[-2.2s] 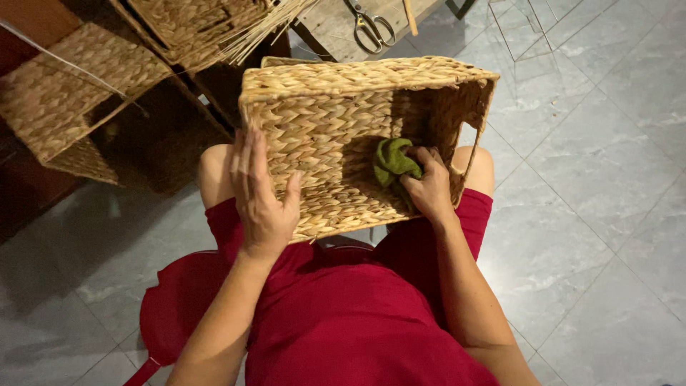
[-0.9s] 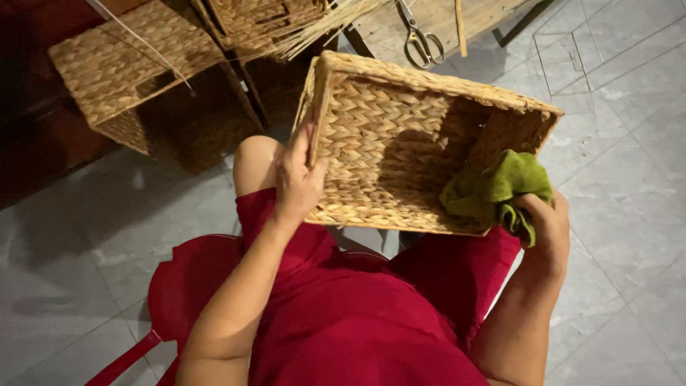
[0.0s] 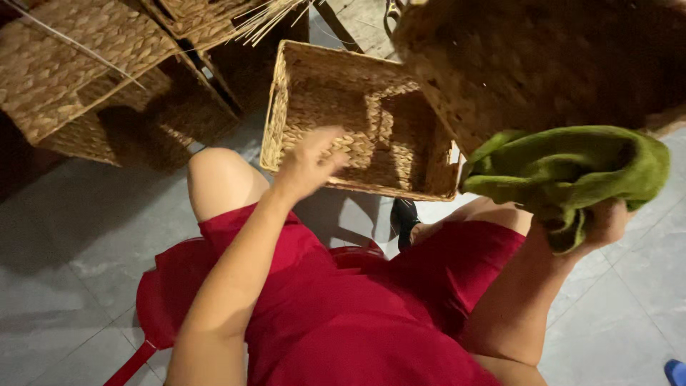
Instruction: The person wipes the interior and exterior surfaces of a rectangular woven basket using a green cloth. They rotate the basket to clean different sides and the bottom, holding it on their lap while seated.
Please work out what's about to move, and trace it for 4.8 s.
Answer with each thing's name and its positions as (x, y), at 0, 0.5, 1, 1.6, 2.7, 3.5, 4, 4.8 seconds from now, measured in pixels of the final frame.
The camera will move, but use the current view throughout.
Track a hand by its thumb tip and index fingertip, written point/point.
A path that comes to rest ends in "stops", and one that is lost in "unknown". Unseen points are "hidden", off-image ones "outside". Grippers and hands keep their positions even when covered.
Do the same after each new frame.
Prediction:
rectangular woven basket: (547, 70) (572, 89) (594, 96) (599, 131) (493, 128) stops
rectangular woven basket: (362, 120) (373, 123) (366, 131) (380, 146) (373, 148) (365, 168) (368, 159) (380, 161)
green cloth: (568, 175) (591, 187) (616, 201) (587, 154) (542, 134) (500, 166) (510, 169) (293, 136)
left hand: (345, 155)/(343, 127) (359, 181)/(357, 175) (348, 150)/(346, 145) (336, 136)/(336, 127) (357, 116)/(354, 120) (320, 89)/(321, 82) (274, 92)/(271, 101) (233, 90)/(279, 106)
right hand: (580, 175)/(603, 152) (612, 177)/(648, 170) (665, 202)/(667, 175) (616, 149)/(629, 129) (542, 136)/(547, 122) (492, 173)/(498, 159) (499, 174)/(507, 160) (283, 173)/(272, 137)

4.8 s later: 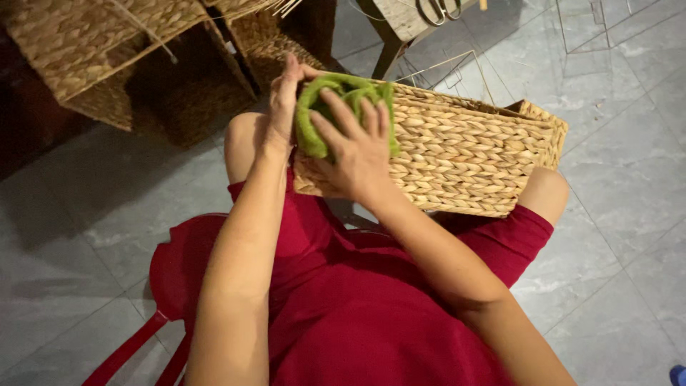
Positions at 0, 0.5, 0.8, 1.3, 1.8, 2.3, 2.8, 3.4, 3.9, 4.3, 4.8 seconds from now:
green cloth: (341, 110) (410, 130) (481, 144) (541, 154) (342, 149) (389, 165) (386, 180) (360, 172) (340, 117) (407, 130) (392, 152)
left hand: (285, 58)/(326, 79) (294, 61)/(324, 88) (302, 52)/(329, 81) (313, 50)/(336, 74) (308, 61)/(329, 82) (308, 65)/(330, 84) (310, 66)/(331, 85) (296, 63)/(329, 84) (293, 61)/(336, 84) (299, 64)/(339, 82) (324, 73)/(332, 73)
right hand: (325, 148)/(321, 110) (403, 153)/(400, 123) (473, 164)/(482, 135) (526, 167)/(547, 144) (329, 188)/(320, 153) (382, 194)/(373, 162) (373, 212)/(361, 189) (356, 202)/(340, 174) (340, 153)/(325, 112) (407, 163)/(405, 122) (404, 159)/(394, 135)

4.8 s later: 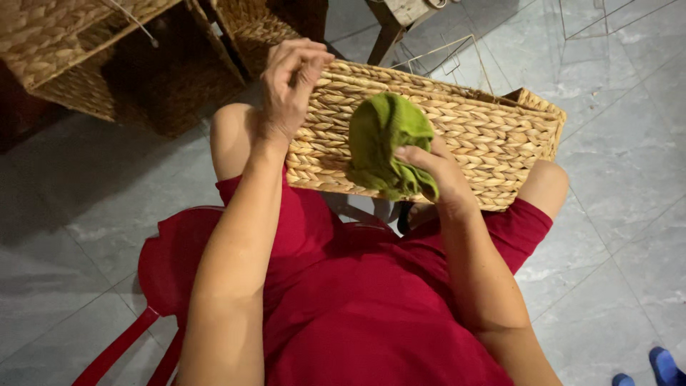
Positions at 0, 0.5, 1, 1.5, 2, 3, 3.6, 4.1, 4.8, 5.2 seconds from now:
green cloth: (390, 145) (413, 170) (424, 169) (402, 162) (415, 137) (414, 137) (425, 139) (412, 158) (395, 170) (396, 115)
left hand: (319, 61)/(328, 62) (394, 168)/(379, 144) (394, 162)/(393, 136) (395, 162)/(396, 135) (378, 152)/(372, 130) (393, 191)/(391, 166) (416, 158)/(389, 122) (420, 169)/(410, 138) (390, 172)/(391, 125) (309, 59)/(315, 50)
right hand: (403, 152)/(392, 127) (439, 176)/(428, 153) (462, 161)/(454, 132) (422, 166)/(450, 118) (484, 121)/(499, 96) (418, 166)/(417, 147) (450, 133)/(458, 116) (392, 206)/(427, 136) (395, 196)/(413, 133) (388, 147)/(407, 104)

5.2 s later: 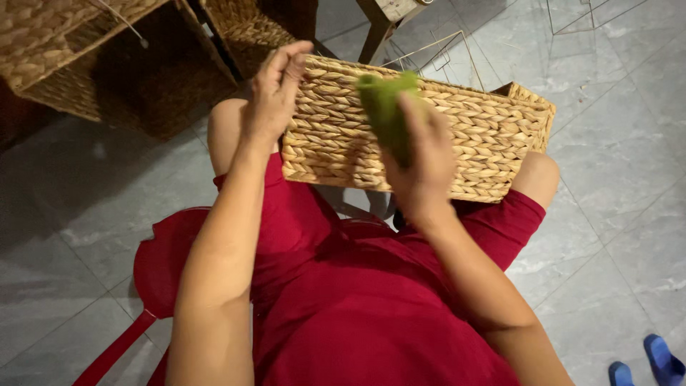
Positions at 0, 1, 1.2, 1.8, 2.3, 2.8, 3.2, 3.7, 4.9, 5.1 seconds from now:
rectangular woven basket: (414, 127) (409, 126) (405, 126) (394, 132) (391, 128) (392, 130) (394, 123) (391, 127) stops
green cloth: (388, 113) (318, 164) (376, 170) (409, 166) (436, 115) (504, 121) (390, 132) (497, 156) (432, 180) (476, 182)
left hand: (300, 58)/(306, 49) (299, 57)/(307, 64) (296, 59)/(304, 63) (282, 51)/(289, 59) (409, 80)/(394, 83) (409, 81)/(390, 92) (412, 78)/(395, 85) (411, 79)/(396, 85) (407, 76)/(385, 89) (405, 78)/(390, 87)
right hand: (381, 145)/(398, 101) (336, 191)/(313, 163) (387, 195)/(367, 165) (414, 190)/(412, 158) (428, 146)/(454, 109) (493, 148)/(517, 114) (395, 163)/(400, 128) (483, 181)/(505, 145) (439, 208)/(436, 173) (479, 204)/(479, 169)

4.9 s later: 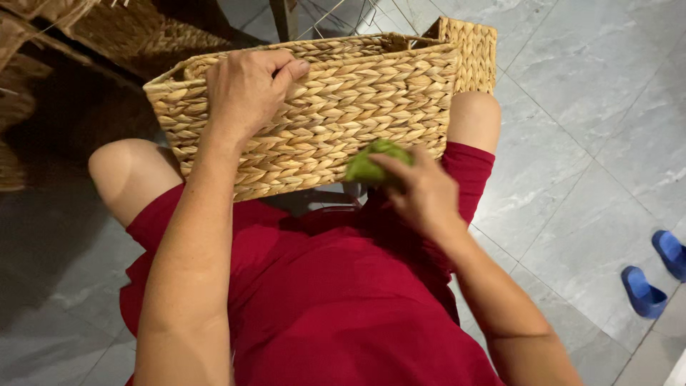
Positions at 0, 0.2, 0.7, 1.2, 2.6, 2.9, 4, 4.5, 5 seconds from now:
rectangular woven basket: (309, 116) (310, 119) (311, 121) (316, 128) (318, 122) (316, 118) (303, 122) stops
green cloth: (376, 163) (423, 152) (371, 113) (308, 116) (332, 164) (296, 179) (423, 148) (399, 124) (349, 85)
left hand: (308, 63)/(293, 83) (307, 66)/(299, 79) (303, 69)/(294, 82) (306, 72)/(299, 79) (305, 69)/(293, 81) (303, 67)/(289, 82) (294, 67)/(288, 71) stops
right hand: (393, 190)/(377, 155) (433, 174)/(421, 138) (384, 145)/(375, 103) (328, 147)/(317, 105) (350, 189)/(330, 159) (322, 201)/(290, 177) (421, 173)/(422, 134) (405, 148)/(414, 107) (367, 114)/(361, 67)

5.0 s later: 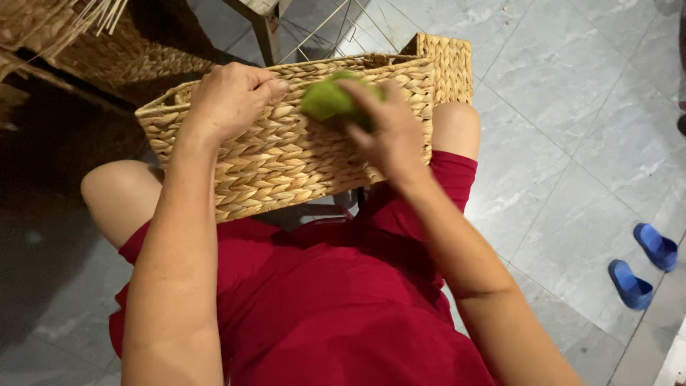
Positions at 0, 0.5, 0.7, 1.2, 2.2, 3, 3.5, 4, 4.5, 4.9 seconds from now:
rectangular woven basket: (295, 134) (295, 134) (301, 132) (310, 133) (305, 132) (293, 126) (311, 122) (314, 121) (326, 118) (297, 125)
green cloth: (337, 100) (415, 80) (307, 110) (277, 125) (271, 195) (335, 172) (494, 141) (502, 104) (474, 143) (413, 157)
left hand: (285, 85)/(276, 98) (215, 69)/(207, 80) (195, 68)/(205, 93) (195, 61)/(218, 87) (198, 52)/(219, 79) (293, 51)/(287, 62) (402, 48)/(391, 61) (263, 17)/(273, 48) (176, 37)/(207, 64) (157, 89)/(210, 111)
right hand: (355, 125)/(348, 82) (411, 103)/(423, 62) (316, 135)/(307, 96) (301, 153)/(273, 116) (291, 219)/(261, 192) (347, 195)/(338, 160) (496, 150)/(501, 117) (514, 110)/(510, 52) (478, 147)/(490, 114) (412, 164)/(429, 128)

